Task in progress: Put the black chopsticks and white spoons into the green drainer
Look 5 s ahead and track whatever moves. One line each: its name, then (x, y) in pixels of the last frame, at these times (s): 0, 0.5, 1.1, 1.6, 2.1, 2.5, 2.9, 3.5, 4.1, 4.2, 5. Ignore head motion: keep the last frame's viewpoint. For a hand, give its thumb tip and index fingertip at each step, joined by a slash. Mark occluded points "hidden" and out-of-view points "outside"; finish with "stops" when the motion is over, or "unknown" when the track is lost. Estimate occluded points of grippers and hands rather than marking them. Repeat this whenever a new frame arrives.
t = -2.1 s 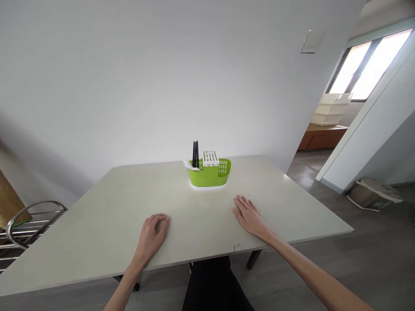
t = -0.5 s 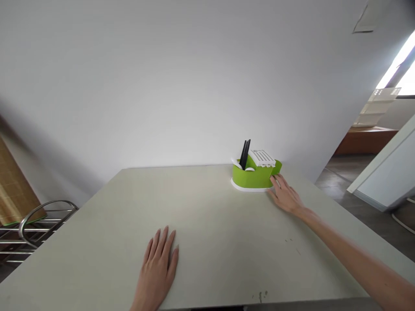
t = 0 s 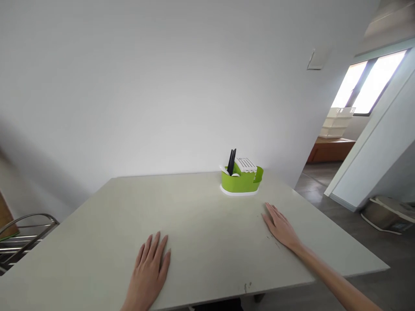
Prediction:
green drainer basket: (241, 180) (241, 180) (241, 180) (241, 180) (241, 180) (242, 179) (233, 183) (213, 198) (211, 200) stops
bunch of black chopsticks: (231, 163) (231, 163) (231, 163) (231, 163) (231, 163) (231, 163) (231, 163) (231, 163) (193, 179) (186, 173) (180, 225)
left hand: (168, 257)/(167, 236) (147, 252)/(145, 233) (138, 258)/(132, 239) (139, 258)/(134, 239) (136, 262)/(135, 241) (138, 260)/(133, 241) (137, 258)/(133, 241) (192, 172)/(188, 172) (188, 155)/(192, 163) (171, 148)/(176, 157) (165, 189)/(157, 206)
right hand: (264, 216)/(265, 204) (266, 224)/(265, 214) (268, 228)/(266, 216) (271, 228)/(268, 217) (261, 201)/(261, 185) (255, 199)/(254, 182) (246, 201)/(246, 187) (230, 221)/(227, 200) (228, 229)/(226, 205) (228, 229)/(226, 205) (183, 250)/(187, 261)

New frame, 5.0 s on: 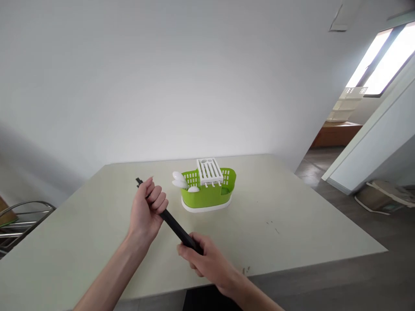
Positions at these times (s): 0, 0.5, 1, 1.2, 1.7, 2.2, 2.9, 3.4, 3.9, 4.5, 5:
bunch of black chopsticks: (170, 220) (156, 223) (126, 212) (109, 220) (111, 223) (110, 225) (101, 231) stops
white spoon: (193, 189) (193, 189) (193, 189) (193, 189) (193, 189) (193, 189) (193, 189) (171, 172) (135, 223) (125, 219) (119, 224)
left hand: (155, 179)/(145, 198) (162, 209)/(163, 223) (135, 209)/(132, 214) (112, 224)/(108, 221) (120, 226)/(113, 218) (119, 230)/(111, 215) (194, 196)/(201, 185) (158, 172)/(162, 166) (136, 204)/(137, 203) (131, 205)/(134, 201) (172, 177)/(168, 191)
right hand: (176, 244)/(182, 252) (156, 235)/(169, 250) (197, 240)/(198, 253) (223, 224)/(225, 235) (237, 217)/(237, 226) (243, 197)/(242, 191) (231, 204)/(230, 186) (233, 205)/(230, 188) stops

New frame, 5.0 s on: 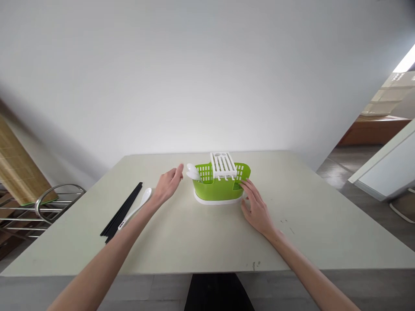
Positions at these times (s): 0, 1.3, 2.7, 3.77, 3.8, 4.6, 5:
green drainer basket: (220, 181) (220, 181) (220, 181) (214, 180) (213, 179) (154, 167) (154, 164)
white spoon: (193, 175) (143, 216) hidden (147, 205) stops
white spoon: (193, 169) (193, 169) (185, 162) (159, 202) (159, 202) (156, 212) (156, 212)
left hand: (184, 167)/(181, 180) (168, 196)/(155, 203) (181, 147)/(180, 154) (164, 214)/(161, 213) (165, 217)/(163, 217) (172, 233)/(171, 240) (173, 232)/(171, 239)
right hand: (244, 199)/(240, 183) (246, 200)/(240, 184) (246, 199)/(241, 183) (238, 199)/(232, 182) (235, 198)/(229, 181) (173, 181)/(165, 171) (191, 195)/(180, 177)

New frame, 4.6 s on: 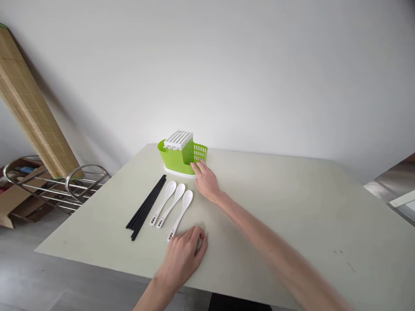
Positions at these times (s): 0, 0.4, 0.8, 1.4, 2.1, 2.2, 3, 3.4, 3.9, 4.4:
green drainer basket: (181, 157) (182, 154) (182, 154) (182, 154) (182, 154) (185, 151) (197, 154) (238, 157) (261, 164) (261, 164)
left hand: (202, 236)/(200, 243) (203, 236)/(200, 243) (205, 234)/(201, 240) (207, 235)/(201, 240) (183, 141)/(176, 128) (181, 149)/(175, 135) (199, 161)/(197, 140) (247, 164)/(246, 146) (250, 175)/(253, 153) (151, 202)/(137, 195)
right hand: (200, 176)/(192, 163) (222, 195)/(214, 174) (289, 233)/(288, 211) (291, 234)/(285, 214) (291, 231)/(284, 213) unknown

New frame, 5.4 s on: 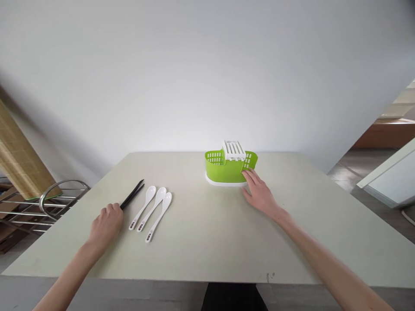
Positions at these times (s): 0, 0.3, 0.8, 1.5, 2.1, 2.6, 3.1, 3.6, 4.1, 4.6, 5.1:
green drainer basket: (230, 166) (238, 171) stops
bunch of black chopsticks: (125, 204) (124, 203) (163, 203) (228, 224) (215, 219) (202, 221) (208, 221) (214, 221) stops
white spoon: (144, 206) (144, 206) (144, 206) (144, 206) (144, 206) (144, 206) (144, 206) (144, 206) (154, 197) (164, 201) (223, 202)
white spoon: (154, 207) (154, 207) (154, 207) (154, 207) (154, 207) (154, 207) (154, 207) (154, 207) (162, 201) (166, 202) (225, 202)
white spoon: (161, 214) (161, 214) (161, 214) (161, 214) (161, 214) (161, 214) (161, 214) (161, 214) (168, 207) (168, 204) (227, 204)
right hand: (245, 187)/(241, 171) (254, 194)/(250, 176) (223, 219)/(218, 206) (232, 190)/(242, 216) (215, 194)/(215, 205) (229, 190)/(226, 186) (233, 203)/(230, 197) (240, 229)/(235, 221) (245, 233)/(241, 228) (247, 232)/(242, 228) (250, 227)/(246, 223)

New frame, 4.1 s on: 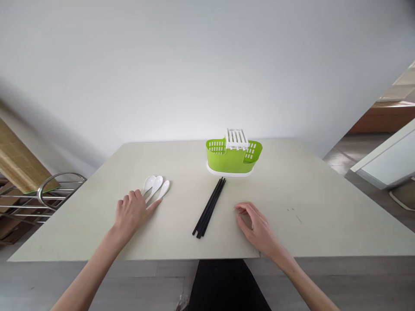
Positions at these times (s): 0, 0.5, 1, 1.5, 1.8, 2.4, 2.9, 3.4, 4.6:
bunch of black chopsticks: (209, 208) (209, 208) (209, 208) (209, 208) (209, 208) (209, 208) (209, 208) (209, 208) (206, 195)
white spoon: (148, 186) (158, 189) (216, 187) (243, 192) (241, 190) (233, 201) stops
white spoon: (154, 188) (160, 189) (218, 187) (246, 192) (246, 194) (239, 208) stops
white spoon: (161, 194) (161, 191) (221, 188) (249, 195) (251, 195) (249, 205) stops
left hand: (157, 200)/(141, 201) (161, 197)/(155, 201) (216, 198)/(210, 201) (244, 202)/(240, 201) (248, 210)/(239, 196) (181, 207)/(175, 195) (163, 210)/(155, 196) (163, 210)/(157, 196) (212, 212)/(211, 191)
right hand: (238, 216)/(234, 211) (239, 215)/(235, 211) (243, 210)/(239, 207) (258, 193)/(256, 190) (258, 195)/(257, 190) (262, 199)/(259, 197) (260, 167)/(256, 160) (239, 167)/(239, 159) (267, 201)/(269, 183)

